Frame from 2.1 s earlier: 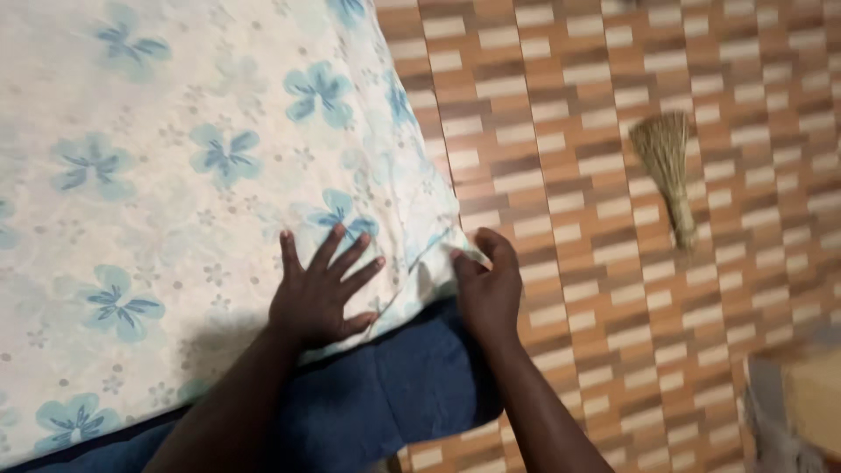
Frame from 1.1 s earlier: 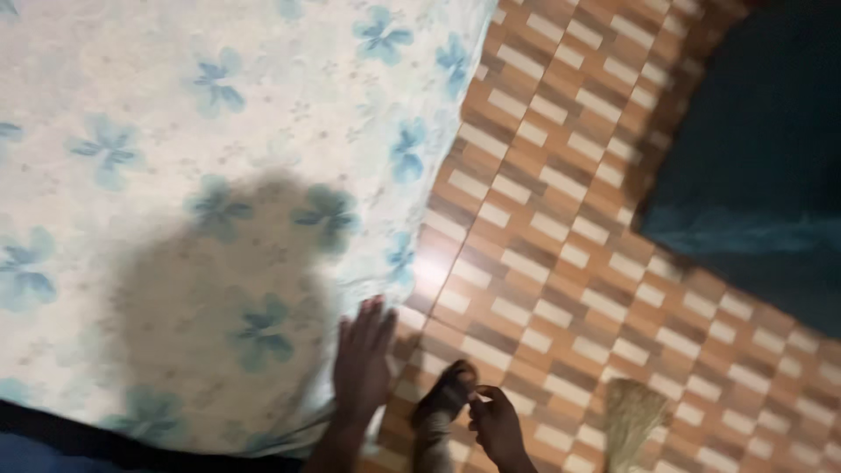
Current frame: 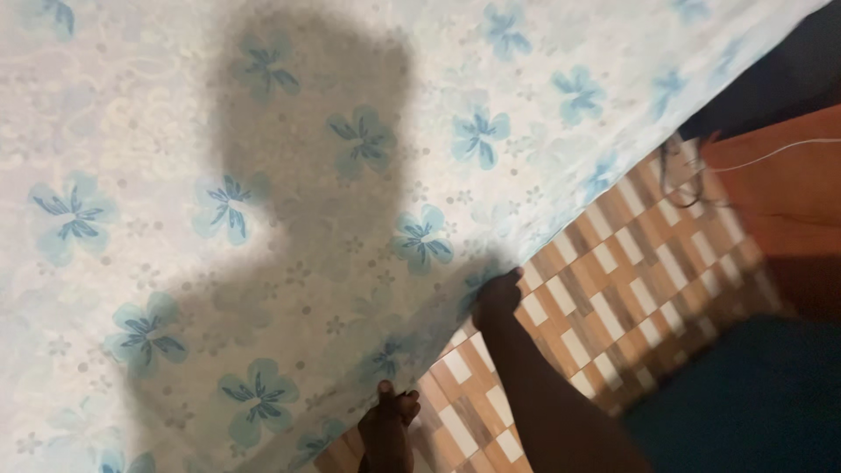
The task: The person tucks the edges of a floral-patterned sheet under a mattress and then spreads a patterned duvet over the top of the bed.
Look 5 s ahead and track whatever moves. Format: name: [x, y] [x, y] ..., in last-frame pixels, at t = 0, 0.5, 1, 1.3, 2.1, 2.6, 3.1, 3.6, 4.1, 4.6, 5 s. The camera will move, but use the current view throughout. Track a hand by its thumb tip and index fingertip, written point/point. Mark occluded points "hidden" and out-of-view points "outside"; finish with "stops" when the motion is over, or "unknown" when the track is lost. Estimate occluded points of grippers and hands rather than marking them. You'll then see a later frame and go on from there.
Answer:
white bed sheet with blue flowers: [302, 191] [359, 164] [372, 132] [449, 63] outside outside outside outside outside outside outside
left hand: [384, 381]/[401, 393] [485, 359]/[483, 365] [521, 232]/[505, 219] [507, 192]/[467, 166] [619, 53]/[589, 54] outside outside outside outside outside outside
right hand: [512, 270]/[494, 276] [523, 271]/[522, 286] [506, 231]/[515, 231] [652, 145]/[649, 163] outside outside outside outside outside outside outside

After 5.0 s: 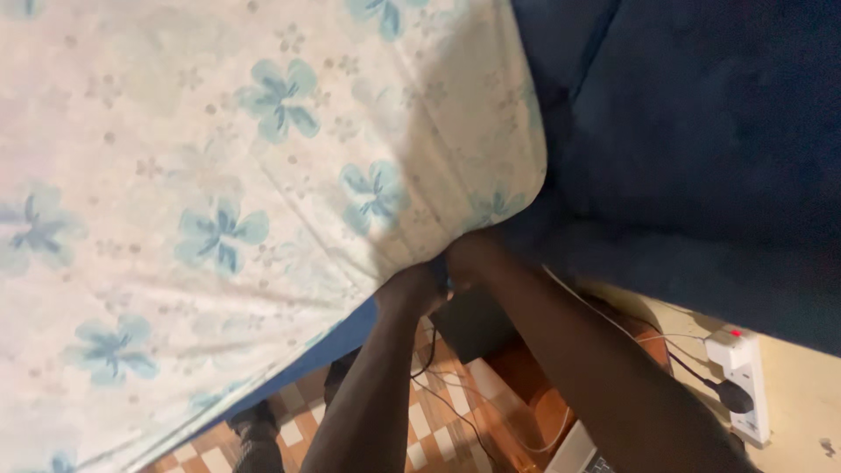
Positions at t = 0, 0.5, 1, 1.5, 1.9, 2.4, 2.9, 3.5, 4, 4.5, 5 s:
white bed sheet with blue flowers: [236, 191] [207, 227] [184, 248] [233, 226] [200, 235] [8, 310] [4, 294] [9, 285] outside [49, 278] outside
left hand: [449, 299]/[428, 258] [396, 331]/[398, 292] [304, 404]/[294, 368] [297, 409]/[296, 382] [301, 363]/[309, 344] outside/[20, 443] [87, 460]/[53, 427] [60, 444]/[10, 397] outside/[0, 429] [68, 434]/[69, 421] outside
right hand: [464, 284]/[456, 263] [450, 282]/[477, 240] [328, 403]/[317, 361] [309, 400]/[310, 369] [301, 383]/[314, 358] outside/[68, 439] [137, 463]/[101, 408] [83, 431]/[60, 383] [96, 470]/[50, 412] [82, 451]/[86, 390] outside

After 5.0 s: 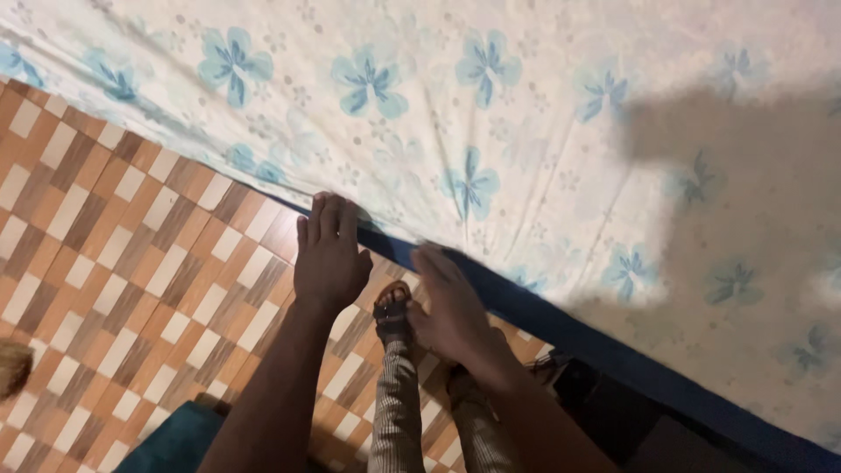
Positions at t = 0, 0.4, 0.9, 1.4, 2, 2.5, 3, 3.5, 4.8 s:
white bed sheet with blue flowers: [526, 145] [489, 149] [494, 170] [516, 149] [521, 136] [399, 128] [395, 130] [337, 147] [219, 120]
left hand: [365, 252]/[346, 202] [364, 245]/[357, 207] [372, 252]/[367, 226] [381, 265]/[382, 233] [409, 281]/[394, 263] [267, 277]/[262, 234] [302, 256]/[294, 249] [215, 318]/[197, 269] [154, 310]/[154, 272]
right hand: [408, 299]/[419, 249] [361, 291]/[383, 230] [376, 287]/[382, 239] [383, 313]/[388, 251] [415, 314]/[398, 278] [298, 312]/[283, 253] [274, 297]/[281, 238] [276, 358]/[276, 300] [156, 328]/[157, 287]

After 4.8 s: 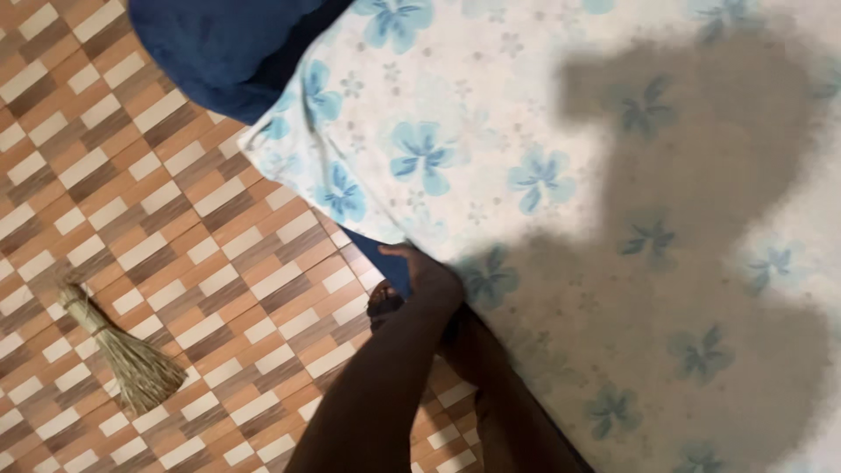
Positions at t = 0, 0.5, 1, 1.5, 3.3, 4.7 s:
white bed sheet with blue flowers: [605, 210] [521, 128] [539, 152] outside stops
left hand: [421, 309]/[422, 273] [254, 211]/[260, 175] [359, 140]/[350, 123] [489, 370]/[499, 324] [248, 180]/[250, 178] outside
right hand: [433, 332]/[441, 295] [315, 228]/[339, 163] [319, 221]/[339, 170] [471, 413]/[500, 386] [446, 293]/[495, 281] outside

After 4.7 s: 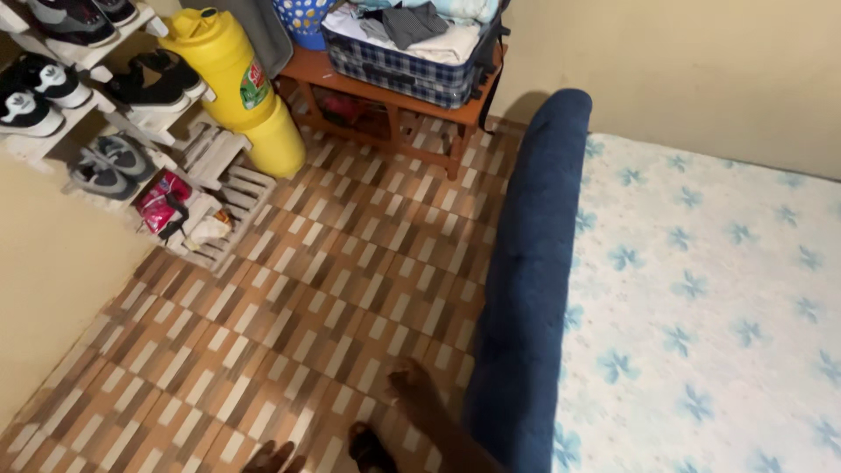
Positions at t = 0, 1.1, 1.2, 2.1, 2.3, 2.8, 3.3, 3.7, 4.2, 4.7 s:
light blue patterned duvet: [453, 8] [453, 8] [453, 8] [453, 8] [440, 18] outside outside outside outside [594, 20]
left hand: [265, 437]/[279, 433] [304, 125]/[313, 137] [316, 111]/[326, 123] outside/[378, 17] outside/[368, 7] outside outside outside/[430, 1] [524, 12]/[547, 4] [574, 16]/[582, 28]
right hand: [389, 367]/[391, 357] [407, 149]/[401, 153] [424, 126]/[417, 131] [446, 51]/[441, 64] [451, 31]/[448, 45] outside outside outside outside [558, 90]/[567, 111]

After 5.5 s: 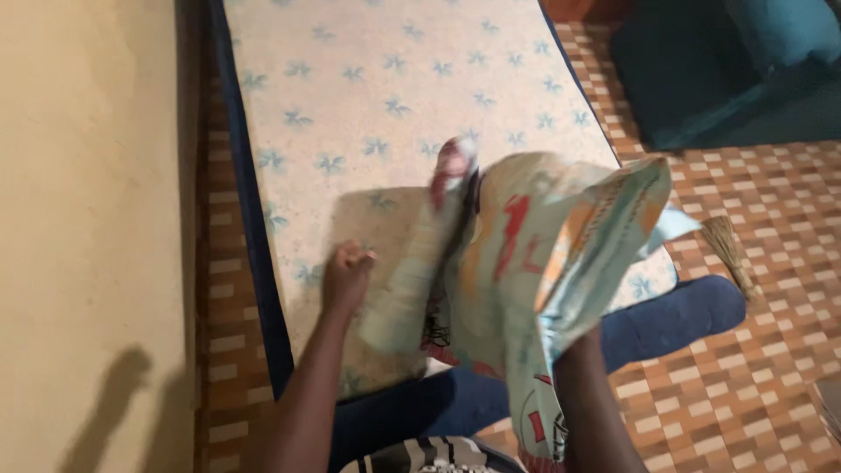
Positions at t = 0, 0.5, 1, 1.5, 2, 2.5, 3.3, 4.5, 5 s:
light blue patterned duvet: [513, 269] [433, 297] [461, 301] [503, 266] [508, 236] [437, 248] [455, 257] [487, 275] [497, 258]
left hand: [372, 251]/[356, 252] [396, 291]/[433, 299] [487, 274]/[486, 280] [523, 283]/[522, 285] [273, 263]/[286, 247] [348, 270]/[324, 271] [392, 255]/[380, 263] [447, 302]/[437, 287] [430, 293]/[420, 257]
right hand: [553, 274]/[535, 267] [505, 347]/[490, 335] [554, 326]/[535, 313] [533, 261]/[539, 278] [626, 200]/[622, 207] [552, 251]/[543, 250] [591, 288]/[597, 294] [546, 316]/[559, 288] [554, 269]/[559, 249]

